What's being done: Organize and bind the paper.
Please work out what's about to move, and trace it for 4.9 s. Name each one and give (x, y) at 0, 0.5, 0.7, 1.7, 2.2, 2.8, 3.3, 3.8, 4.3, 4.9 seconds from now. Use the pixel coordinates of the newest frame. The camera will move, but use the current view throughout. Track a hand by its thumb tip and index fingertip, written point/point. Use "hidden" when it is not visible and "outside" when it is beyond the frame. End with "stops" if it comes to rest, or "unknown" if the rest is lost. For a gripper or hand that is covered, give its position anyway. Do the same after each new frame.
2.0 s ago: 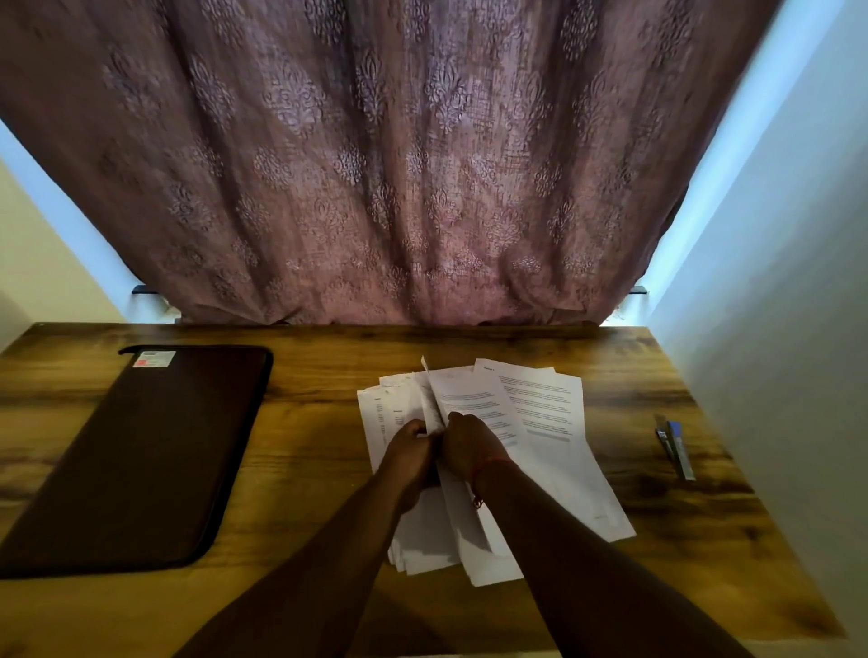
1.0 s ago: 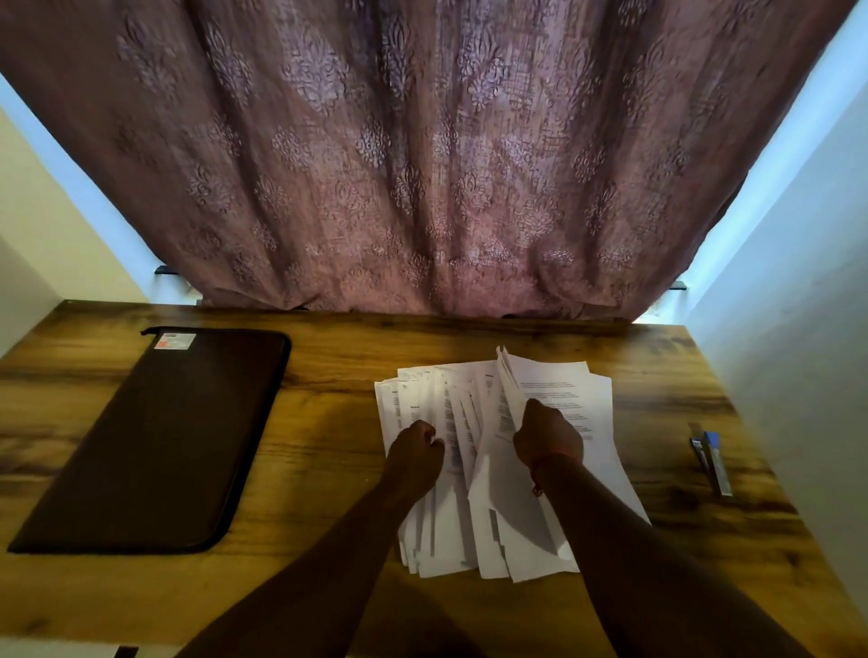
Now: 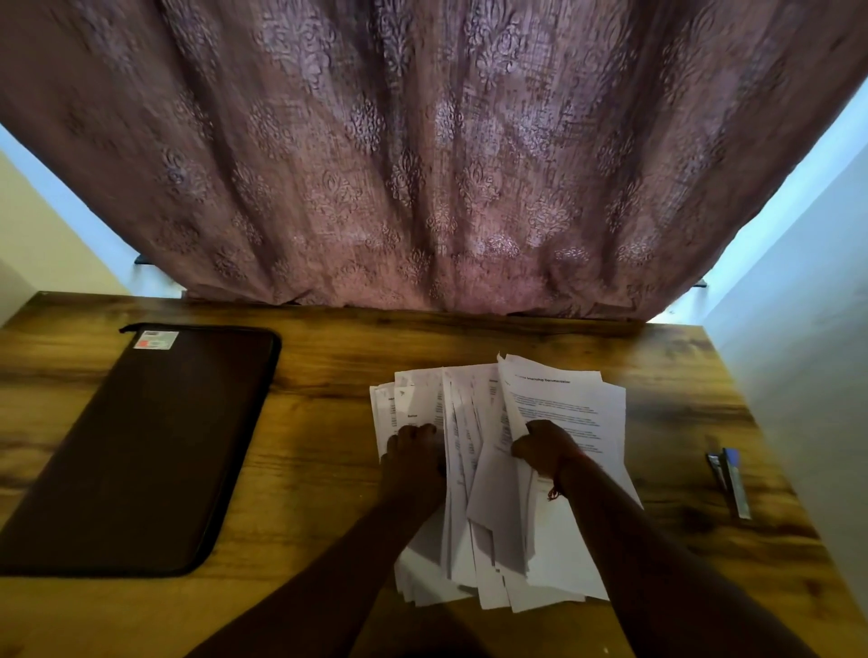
thin bundle of printed sheets: (563, 475) (564, 473) (566, 474) (564, 472) (564, 472) (565, 473) (563, 472) (561, 473) (603, 466) (514, 491)
loose pile of printed papers: (499, 482) (497, 482) (499, 483) (498, 480) (496, 481) (496, 482) (497, 481) (515, 496) stops
printed paper sheet: hidden hidden hidden hidden (434, 481) (443, 479) (456, 453) (475, 405) (456, 469) (451, 481)
left hand: (457, 457)/(438, 436) (454, 426)/(442, 438) (448, 436)/(436, 440) (450, 434)/(437, 430) (453, 445)/(452, 441) (459, 455)/(415, 414) (470, 439)/(468, 423) (486, 371)/(510, 351) (418, 455)/(431, 432) (448, 471)/(462, 438)
right hand: (513, 444)/(516, 437) (514, 443)/(519, 435) (516, 446)/(520, 437) (514, 446)/(520, 436) (516, 447)/(523, 439) (516, 448)/(522, 437) (519, 447)/(526, 441) (516, 446)/(520, 444) (587, 429)/(587, 421) (491, 443)/(496, 432)

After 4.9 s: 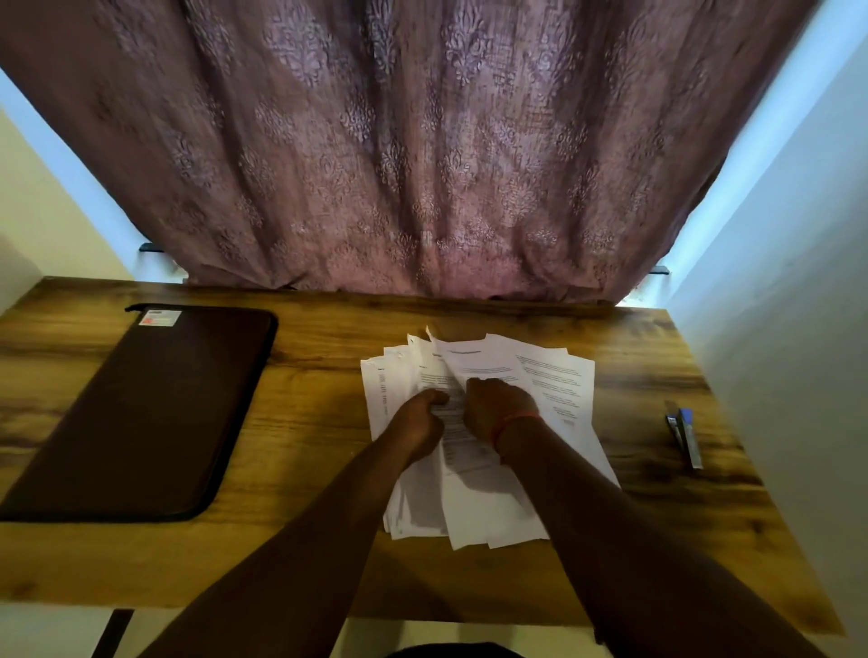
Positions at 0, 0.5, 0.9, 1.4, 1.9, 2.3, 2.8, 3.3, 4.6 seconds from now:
thin bundle of printed sheets: (491, 441) (486, 433) (496, 419) (522, 421) stops
loose pile of printed papers: (502, 441) (502, 441) (502, 441) (502, 441) (471, 432) (475, 429) stops
left hand: (432, 424)/(445, 397) (429, 369)/(437, 392) (470, 353)/(466, 361) (401, 395)/(395, 391) (401, 414)/(399, 404) (445, 411)/(438, 396) (455, 420)/(410, 383) (438, 393)/(422, 362) (432, 391)/(429, 374)
right hand: (470, 398)/(475, 391) (440, 404)/(446, 400) (440, 416)/(455, 403) (475, 409)/(480, 402) (476, 414)/(479, 402) stops

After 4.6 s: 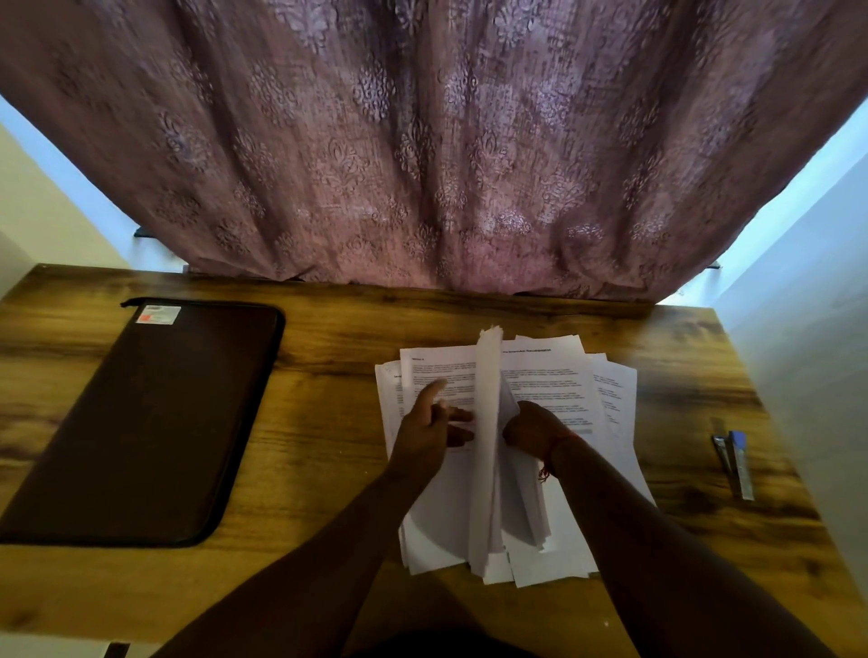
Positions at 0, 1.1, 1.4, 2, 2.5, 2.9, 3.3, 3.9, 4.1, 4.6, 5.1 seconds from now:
thin bundle of printed sheets: (557, 441) (556, 441) (558, 438) (556, 440) (448, 435) (416, 481) (417, 451) (466, 375) (464, 365) (441, 392) (444, 382)
loose pile of printed papers: (507, 461) (507, 462) (514, 464) (520, 476) stops
printed paper sheet: (450, 459) (447, 446) (451, 424) (420, 385) (392, 485) hidden hidden hidden hidden hidden hidden
left hand: (454, 409)/(450, 388) (473, 424)/(448, 401) (461, 408)/(458, 387) (382, 409)/(385, 392) (366, 470)/(375, 457) (369, 455)/(369, 442) (359, 424)/(350, 400) (399, 375)/(392, 352) (400, 374)/(393, 350) (363, 324)/(346, 289) (381, 341)/(394, 329)
right hand: (504, 433)/(508, 419) (505, 432)/(511, 412) (506, 431)/(511, 420) (507, 418)/(512, 406) (411, 438)/(420, 425) (355, 509)/(359, 477) (463, 426)/(482, 416) (512, 378)/(517, 356) (519, 372)/(531, 354) (507, 363)/(506, 336) (494, 358)/(500, 347)

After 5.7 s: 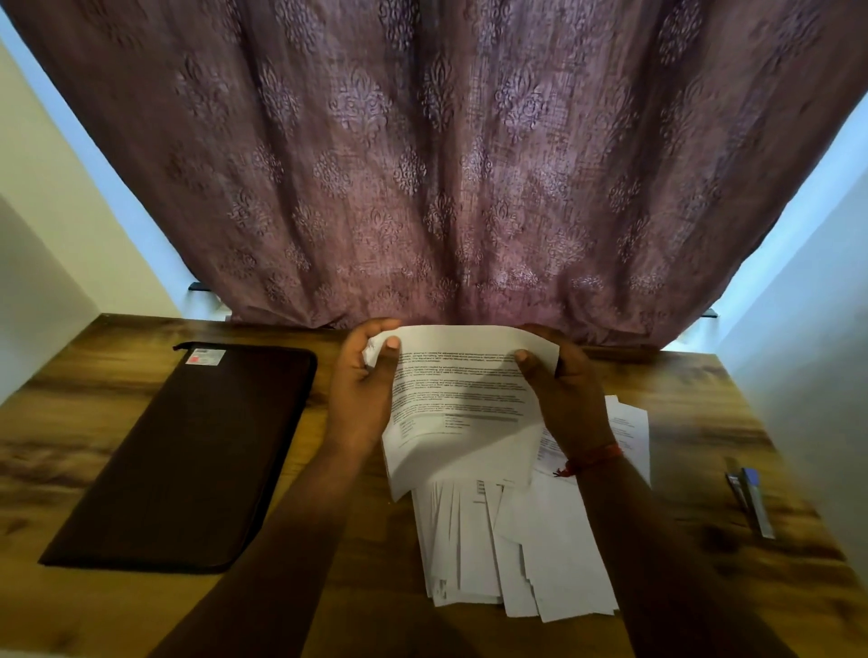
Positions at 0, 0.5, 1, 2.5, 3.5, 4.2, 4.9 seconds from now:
thin bundle of printed sheets: (461, 407) (458, 404) (433, 380) (313, 402) (323, 397) stops
left hand: (398, 339)/(399, 330) (394, 335)/(399, 332) (362, 311)/(345, 288) (253, 342)/(257, 325) (272, 375)/(289, 368) (256, 359)/(256, 341) (267, 357)/(274, 344)
right hand: (520, 352)/(520, 331) (513, 348)/(512, 340) (487, 340)/(485, 329) (361, 339)/(357, 326) (360, 377)/(367, 367) (370, 355)/(379, 338) (363, 363)/(371, 346)

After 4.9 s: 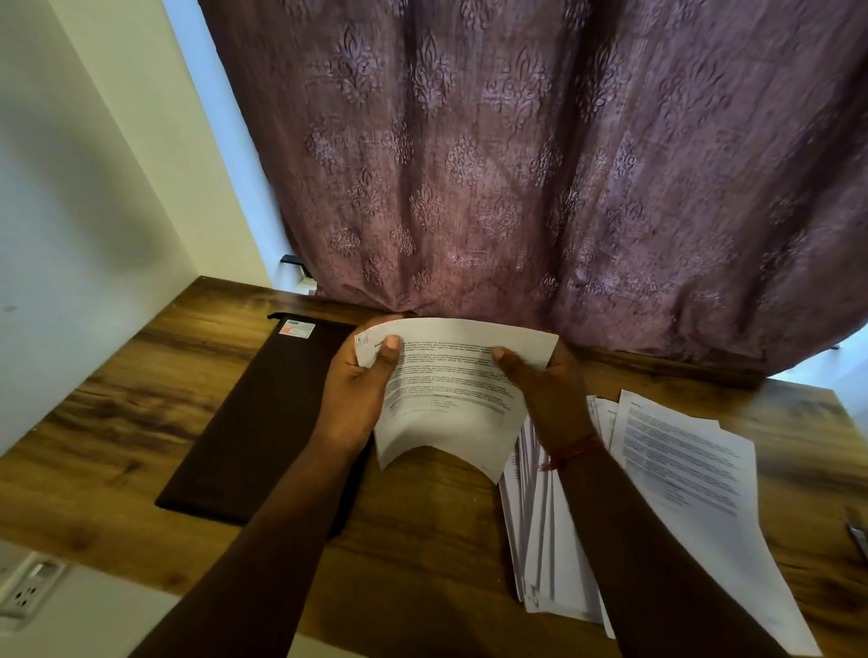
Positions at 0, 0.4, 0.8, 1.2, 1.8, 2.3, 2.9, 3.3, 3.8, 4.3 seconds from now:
thin bundle of printed sheets: (450, 389) (442, 382) (447, 383) (446, 380) (446, 380) (504, 414) (598, 472) (645, 479) (641, 485) (611, 471)
small blue and silver stapler: (859, 540) (859, 540) (859, 540) (859, 540) (859, 540) (859, 540) (863, 533) (866, 528) (791, 454) (677, 339)
left hand: (401, 341)/(404, 329) (403, 351)/(408, 344) (406, 359)/(418, 352) (404, 355)/(415, 349) (408, 359)/(418, 352) (461, 370)/(469, 352) (563, 420)/(573, 403) (604, 435)/(607, 417) (600, 429)/(602, 412) (593, 399)/(597, 377)
right hand: (491, 358)/(498, 341) (476, 372)/(488, 359) (483, 371)/(492, 360) (483, 372)/(493, 359) (487, 375)/(492, 361) (542, 363)/(536, 354) (814, 516)/(865, 524) (852, 529)/(863, 525) (792, 402)/(748, 415) (638, 350)/(640, 311)

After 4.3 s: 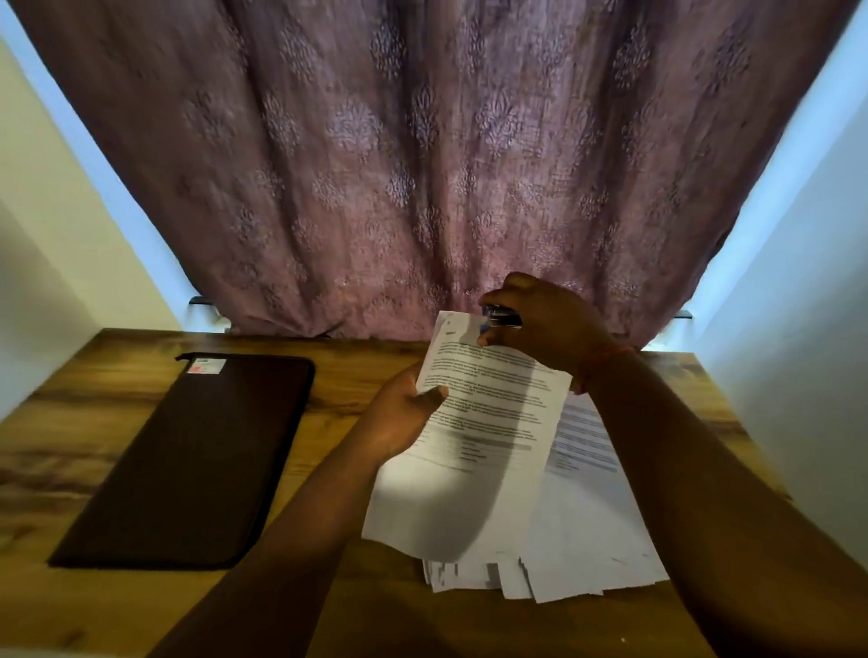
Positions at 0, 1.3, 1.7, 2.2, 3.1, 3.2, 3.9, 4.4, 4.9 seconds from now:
thin bundle of printed sheets: (472, 441) (478, 466) (469, 466) (469, 466) (469, 461) (468, 460) (461, 455) (458, 452) (444, 467)
small blue and silver stapler: (499, 319) (446, 311) (447, 310) (449, 313) (443, 308) hidden hidden hidden hidden
left hand: (450, 381)/(454, 362) (457, 394)/(464, 372) (449, 398)/(459, 378) (449, 397)/(459, 372) (449, 394)/(459, 368) (450, 393)/(459, 367) (447, 390)/(457, 359) (444, 386)/(451, 360) (433, 405)/(443, 380)
right hand: (478, 333)/(482, 301) (459, 342)/(449, 318) (466, 342)/(455, 319) (470, 347)/(457, 323) (467, 342)/(454, 320) (466, 345)/(453, 324) (467, 333)/(455, 316) (452, 325)/(440, 311) (451, 347)/(444, 333)

